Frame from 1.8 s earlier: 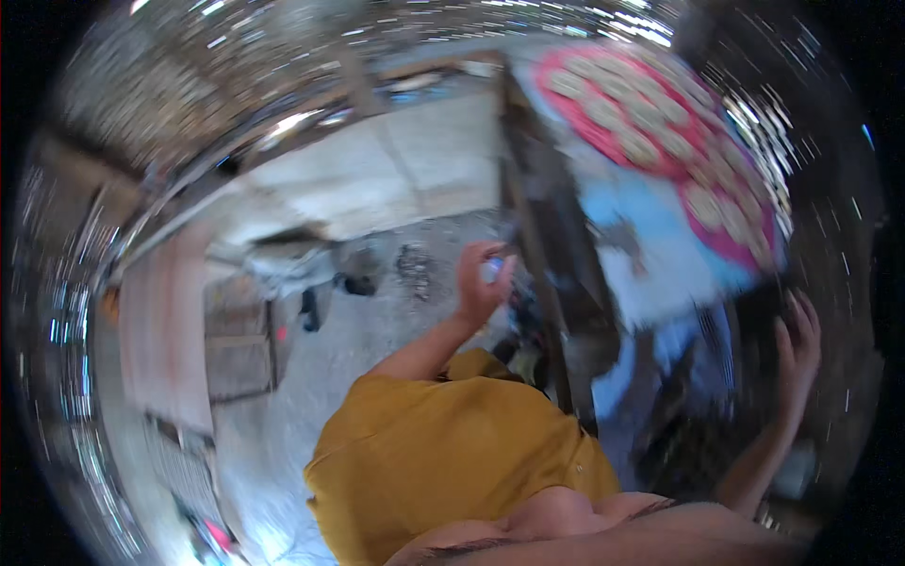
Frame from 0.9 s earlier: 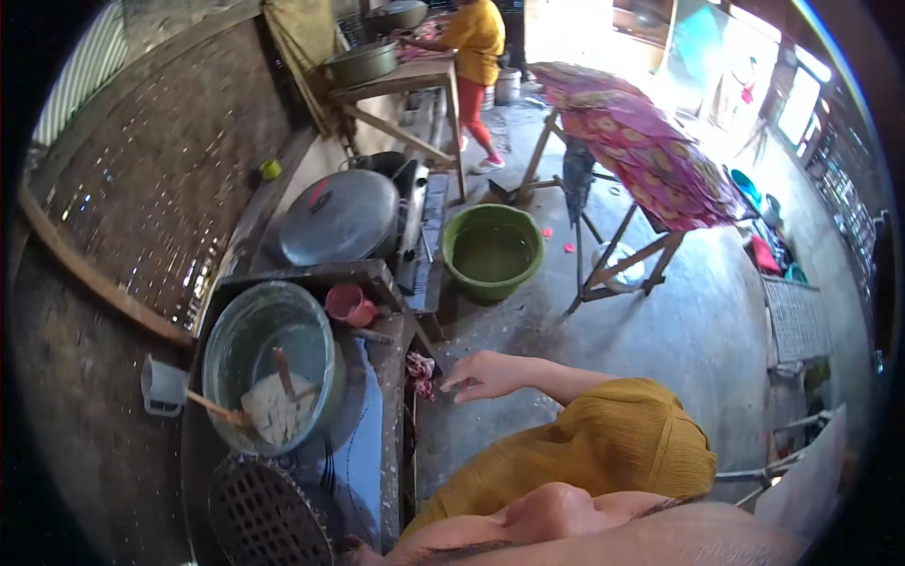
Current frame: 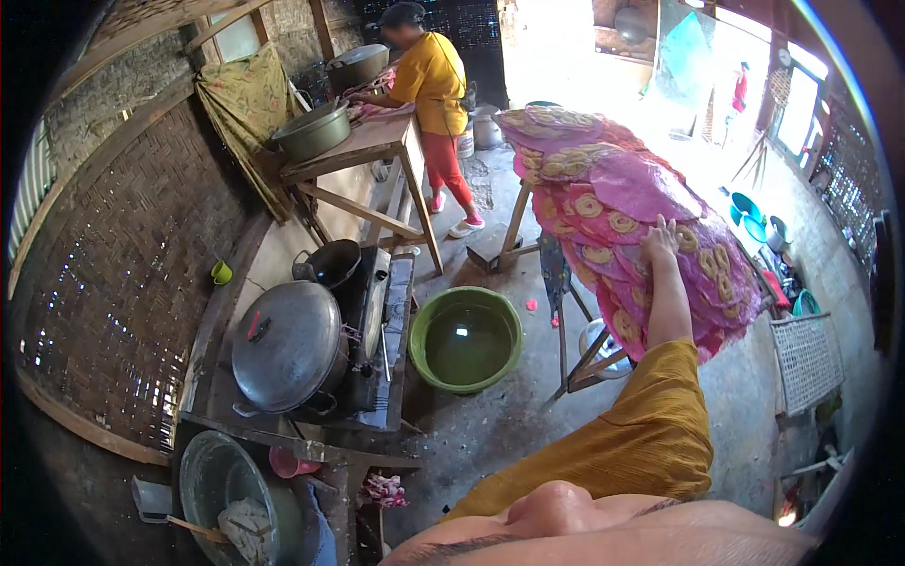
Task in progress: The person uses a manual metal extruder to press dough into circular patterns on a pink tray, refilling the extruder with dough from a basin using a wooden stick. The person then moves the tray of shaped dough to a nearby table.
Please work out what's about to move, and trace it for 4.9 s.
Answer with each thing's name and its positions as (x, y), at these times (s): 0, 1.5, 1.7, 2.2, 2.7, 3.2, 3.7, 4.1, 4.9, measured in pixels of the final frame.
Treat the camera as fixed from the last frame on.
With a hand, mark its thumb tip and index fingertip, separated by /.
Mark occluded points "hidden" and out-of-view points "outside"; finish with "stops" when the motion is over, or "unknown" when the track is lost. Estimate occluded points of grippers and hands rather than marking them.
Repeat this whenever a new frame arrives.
round pink mat: (643, 190) (156, 525) outside outside outside outside outside outside outside
left hand: (296, 523)/(296, 522) outside unknown
right hand: (649, 235)/(653, 226) (146, 546)/(136, 547) outside unknown

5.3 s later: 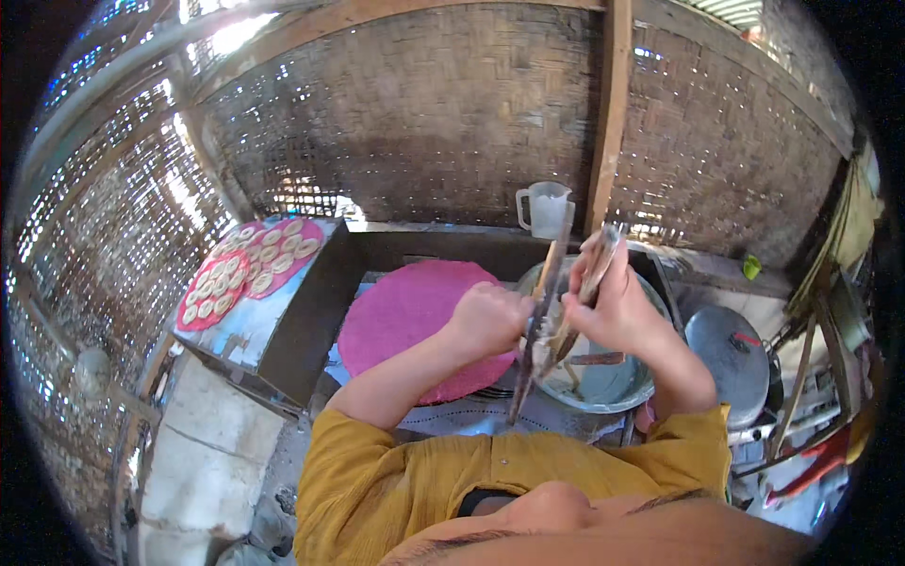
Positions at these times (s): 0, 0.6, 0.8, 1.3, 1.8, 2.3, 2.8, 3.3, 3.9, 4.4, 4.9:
metal extruder barrel with handles: (540, 314) (484, 295) (447, 261) (425, 294) (437, 304) (468, 285) (533, 300) (543, 308) (545, 295) (523, 288) (508, 274)
wooden extruder plunger: (580, 304) (612, 276) (548, 271) (490, 337) (486, 349) (501, 342) (529, 357) (523, 359) (527, 335) (518, 353) (517, 337)
wooden-handled dough spatula: (594, 359) (594, 359) (597, 360) (604, 361) (587, 350) (575, 364) (626, 308) (630, 274) (639, 274) (628, 275) (583, 305)
left hand: (519, 325)/(515, 316) (514, 309)/(521, 285) (499, 282)/(492, 247) (450, 304)/(451, 290) (458, 315)/(460, 303) (483, 321)/(487, 294) (543, 313)/(545, 305) (541, 320)/(546, 301) (541, 312)/(536, 296) (523, 303)/(521, 290) (527, 290)/(527, 280)
right hand: (569, 300)/(587, 252) (681, 298)/(702, 299) (580, 320)/(588, 305) (620, 371)/(624, 372) (585, 349)/(586, 345) (575, 367)/(580, 367) (656, 331)/(644, 336) (599, 296)/(596, 281) (651, 287)/(656, 271) (636, 287)/(645, 277) (593, 320)/(599, 310)

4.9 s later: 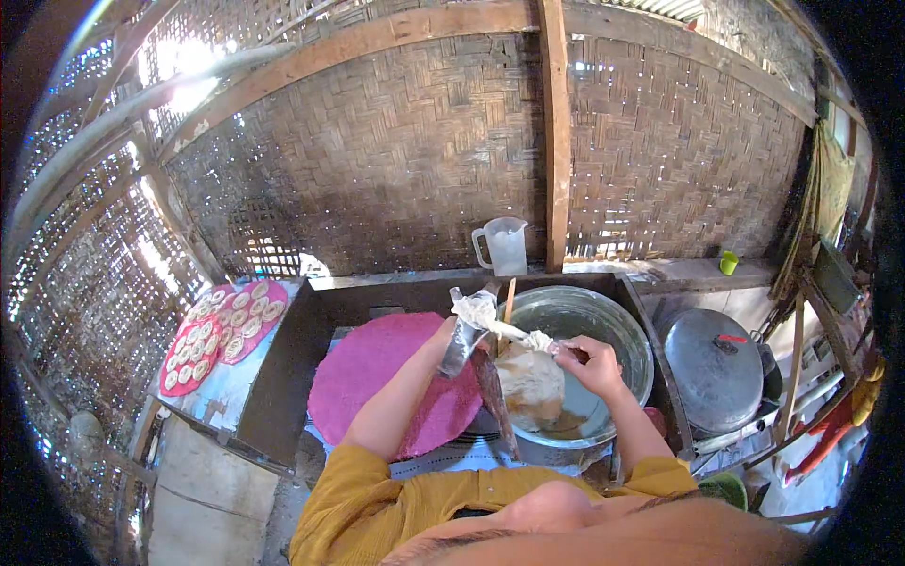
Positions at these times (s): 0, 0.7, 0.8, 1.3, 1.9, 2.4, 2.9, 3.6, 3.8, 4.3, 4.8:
metal extruder barrel with handles: (472, 318) (512, 338) (510, 337) (489, 310) (515, 318) (481, 309) (491, 321) (442, 301) (402, 293) (413, 315) (366, 312)
wooden extruder plunger: (489, 379) (496, 382) (496, 380) (512, 373) (534, 370) (505, 365) (498, 377) (496, 368) (470, 355) (460, 388) (453, 346)
wooden-handled dough spatula: (544, 344) (558, 321) (561, 317) (577, 276) (563, 304) (564, 333) (555, 327) (573, 310) (569, 328) (528, 349) (540, 390)
left hand: (492, 332)/(492, 321) (503, 356)/(497, 337) (501, 355)/(495, 336) (501, 321)/(502, 309) (519, 327)/(521, 309) (486, 293)/(495, 292) (499, 328)/(507, 322) (464, 322)/(472, 319) (419, 314)/(429, 307) (412, 341)/(427, 338) (383, 336)/(388, 320)
right hand: (559, 356)/(565, 345) (557, 328)/(570, 324) (548, 337)/(553, 325) (597, 313)/(600, 301) (585, 325)/(595, 317) (581, 350)/(580, 341) (572, 343)/(576, 328) (583, 335)/(584, 328) (583, 346)/(582, 338) (543, 357)/(545, 346) (560, 409)/(559, 402)

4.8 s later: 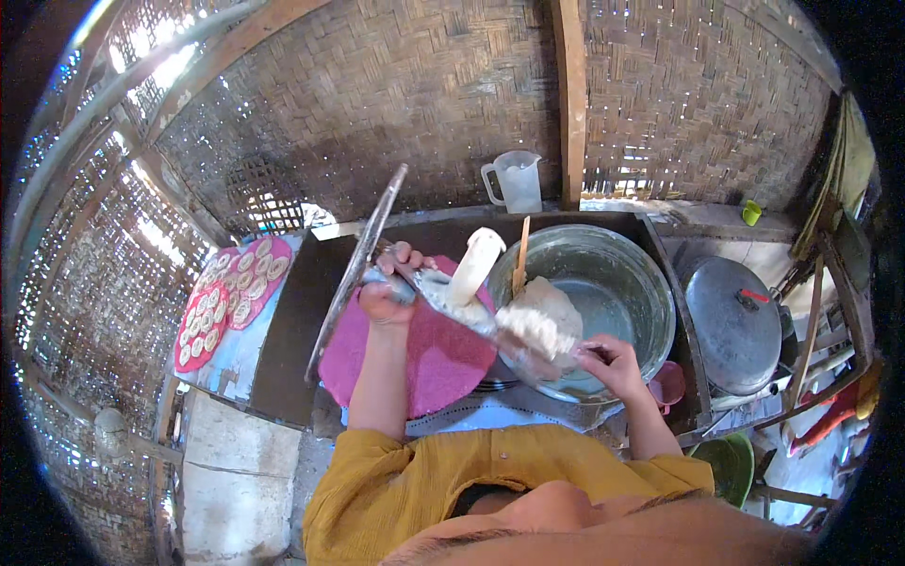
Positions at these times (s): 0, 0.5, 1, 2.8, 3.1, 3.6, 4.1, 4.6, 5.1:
metal extruder barrel with handles: (362, 266) (399, 296) (502, 352) (362, 286) (343, 299) (363, 317) (400, 338) (408, 341) (414, 333)
wooden extruder plunger: (460, 297) (470, 272) (460, 260) (471, 331) (457, 338) (486, 341) (475, 313) (416, 308) (432, 301)
wooden-handled dough spatula: (554, 341) (528, 322) (516, 308) (523, 277) (571, 292) hidden hidden hidden hidden
left hand: (383, 290)/(388, 273) (450, 306)/(432, 287) (483, 330)/(473, 331) (383, 319)/(389, 306) (375, 325)/(381, 310) (400, 344)/(403, 286) (425, 356)/(415, 334) (429, 357)/(419, 335) (382, 342)/(383, 275)
right hand: (576, 363)/(575, 354) (547, 350)/(549, 344) (540, 354)/(542, 347) (550, 310)/(552, 298) (578, 310)/(584, 301) (538, 316)/(456, 356) (473, 371)/(494, 307) (456, 382)/(439, 299) (518, 372)/(486, 349)

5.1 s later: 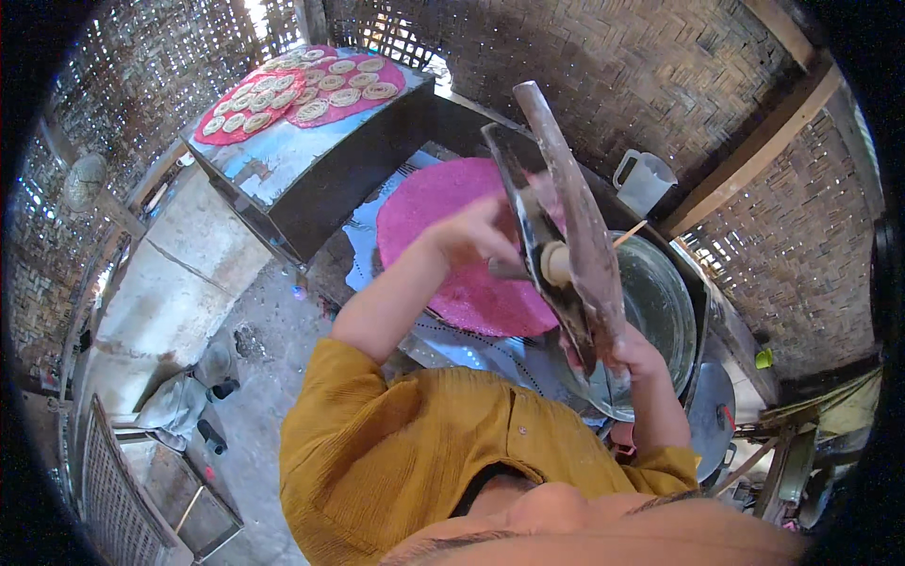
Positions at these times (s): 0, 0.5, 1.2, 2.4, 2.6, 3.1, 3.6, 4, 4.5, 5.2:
metal extruder barrel with handles: (542, 255) (548, 277) (529, 261) (527, 278) (532, 275) (562, 263) (486, 257) (479, 256) (472, 244) (472, 258)
wooden extruder plunger: (583, 241) (583, 256) (555, 242) (567, 288) (569, 286) (589, 255) (510, 234) (499, 235) (503, 233) (500, 249)
left hand: (516, 243)/(549, 179) (477, 132)/(527, 128) (430, 109)/(495, 94) (536, 208)/(571, 236) (547, 270)/(551, 279) (521, 269)/(518, 246) (384, 116)/(436, 98) (365, 130)/(412, 104) (346, 112)/(402, 82) (375, 123)/(429, 106)
right hand: (617, 357)/(573, 310) (636, 311)/(589, 321) (610, 334)/(599, 324) (614, 388)/(607, 348) (610, 380)/(607, 342) (614, 352)/(610, 320) (558, 276)/(545, 310) (554, 280)/(552, 299) (568, 290)/(570, 294) (559, 314)/(555, 302)

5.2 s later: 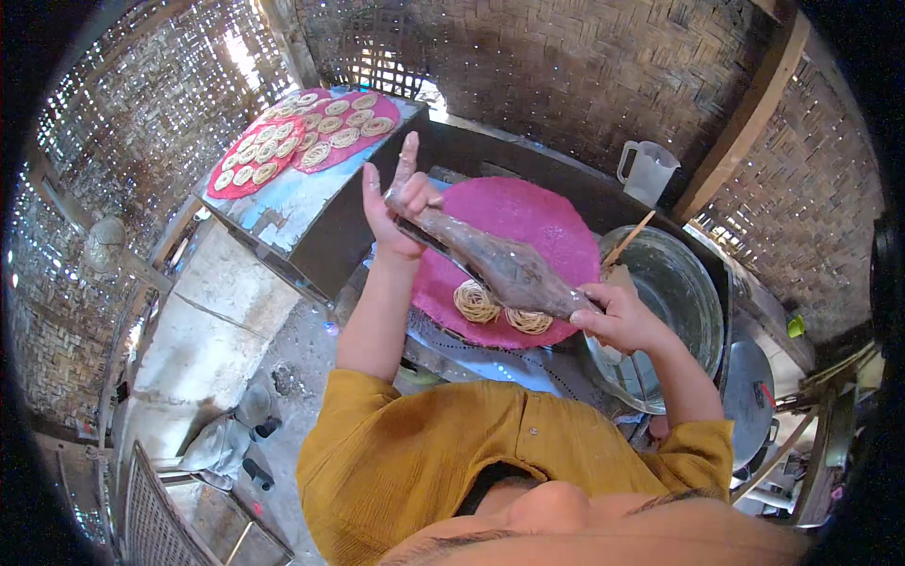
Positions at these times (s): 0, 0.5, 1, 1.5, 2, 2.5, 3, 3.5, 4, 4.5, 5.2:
metal extruder barrel with handles: (481, 279) (499, 264) (544, 241) (611, 270) (604, 273) (544, 207) (503, 210) (500, 246) (512, 254) (607, 295) (610, 267)
wooden extruder plunger: (506, 266) (519, 245) (566, 221) (633, 275) (740, 353) (662, 253) (609, 291) (583, 321) (571, 320) (617, 331) (581, 308)
wooden-handled dough spatula: (635, 371) (635, 371) (635, 371) (635, 371) (635, 371) (635, 371) (623, 326) (635, 321) (630, 344) (694, 318) (719, 306)
left hand: (369, 165)/(416, 141) (500, 261)/(510, 261) (470, 271)/(468, 228) (593, 279)/(584, 262) (583, 286)/(582, 272) (589, 229)/(595, 194) (542, 245)/(543, 206) (536, 288)/(536, 247) (537, 284)/(540, 259) (612, 301)/(615, 274) (595, 279)/(592, 255)
right hand: (572, 319)/(569, 307) (575, 306)/(575, 294) (605, 288)/(595, 292) (637, 246)/(641, 231) (756, 309)/(778, 265) (663, 312)/(678, 289) (633, 348)/(633, 336) (646, 340)/(644, 332) (650, 359)/(649, 355) (727, 339)/(711, 340) (731, 326)/(735, 310)

